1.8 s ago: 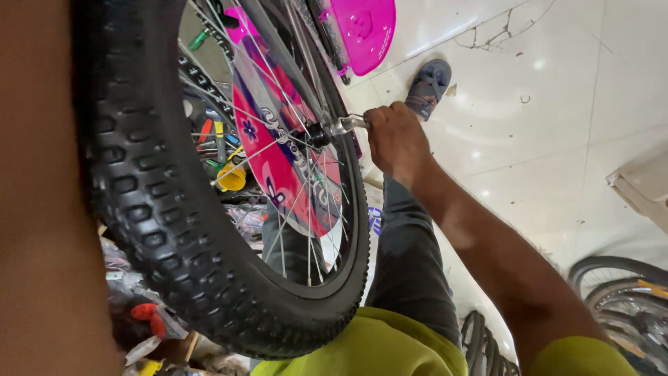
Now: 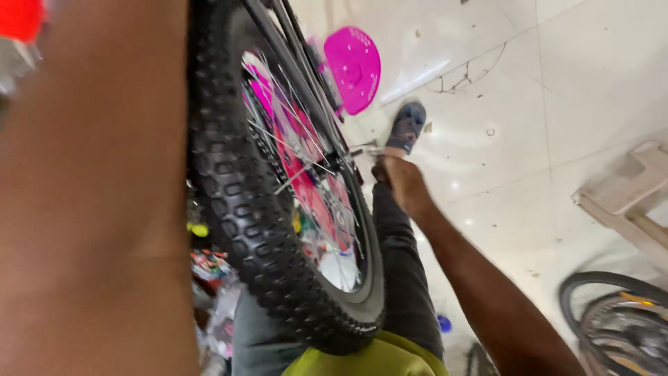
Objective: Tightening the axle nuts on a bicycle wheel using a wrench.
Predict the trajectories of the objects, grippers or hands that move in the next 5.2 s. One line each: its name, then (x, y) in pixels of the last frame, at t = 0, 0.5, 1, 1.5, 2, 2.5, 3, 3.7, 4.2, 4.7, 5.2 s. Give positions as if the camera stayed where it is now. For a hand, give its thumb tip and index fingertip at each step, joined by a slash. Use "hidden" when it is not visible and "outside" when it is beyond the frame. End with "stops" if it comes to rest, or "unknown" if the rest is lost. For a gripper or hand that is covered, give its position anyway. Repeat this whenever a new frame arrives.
pink and black bicycle: hidden (293, 53) (280, 79) (276, 173) (351, 193) (362, 63) (348, 74) (345, 120) (340, 128) (342, 126) (325, 129)
silver ring wrench: (378, 153) (451, 270) (435, 295) (418, 311) (488, 293) (301, 240) (342, 204) (324, 191) (309, 180) hidden hidden
right hand: (386, 166)/(385, 181) (441, 269)/(433, 267) (436, 288)/(431, 288) (416, 314)/(406, 323) (472, 302)/(464, 305) (308, 232)/(306, 227) (355, 198)/(359, 195) (319, 180)/(321, 174) (311, 147)/(316, 142) (318, 156)/(326, 150) (276, 154)/(278, 147)

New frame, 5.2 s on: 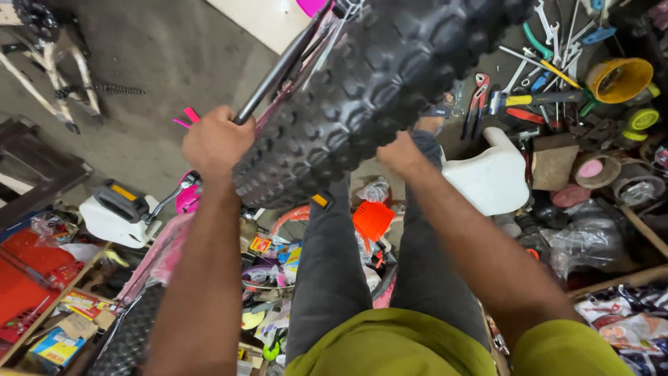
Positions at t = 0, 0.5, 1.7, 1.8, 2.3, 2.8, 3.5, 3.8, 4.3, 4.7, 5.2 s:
pink and black bicycle: (282, 157) (279, 141) (277, 135) (269, 129) (264, 137) (269, 146) (259, 134) (236, 138) (251, 147) (261, 161) (264, 169)
silver ring wrench: hidden hidden hidden hidden hidden hidden hidden (487, 37) (431, 26) (491, 86) (614, 49)
left hand: (246, 119)/(232, 122) (241, 110)/(227, 117) (242, 111)/(230, 115) (243, 111)/(227, 116) (244, 114)/(227, 122) (238, 109)/(226, 122) (234, 107)/(215, 118) (210, 102)/(199, 110) (243, 191)/(190, 132) (250, 189)/(196, 145) (254, 188)/(215, 142)
right hand: (369, 149)/(364, 146) (353, 121)/(352, 110) (465, 17)/(503, 1) (446, 40)/(479, 23) (446, 41)/(436, 22) (459, 32)/(450, 28) (427, 36)/outside (443, 61)/(460, 45) (430, 38)/(433, 20) (486, 89)/(490, 81) (505, 149)/(521, 147)

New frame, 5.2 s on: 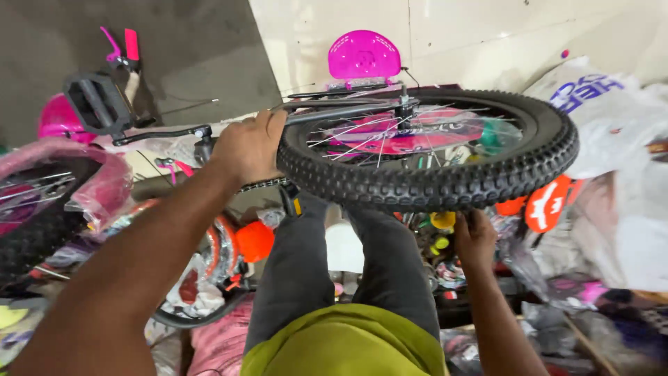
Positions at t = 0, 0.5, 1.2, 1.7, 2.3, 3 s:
pink and black bicycle: (308, 157) (300, 159) (307, 144) (302, 141) (304, 137) (300, 137)
silver ring wrench: (530, 173) (627, 168) (432, 86) (425, 92) (434, 90) (429, 93)
left hand: (286, 170)/(279, 115) (270, 171)/(274, 115) (264, 148)/(272, 115) (265, 145)/(275, 114) (264, 152)/(277, 109) (263, 146)/(275, 107)
right hand: (460, 216)/(467, 219) (608, 190)/(601, 195) (451, 98)/(453, 88) (454, 98)/(448, 89) (438, 92)/(445, 83) (455, 94)/(457, 92)

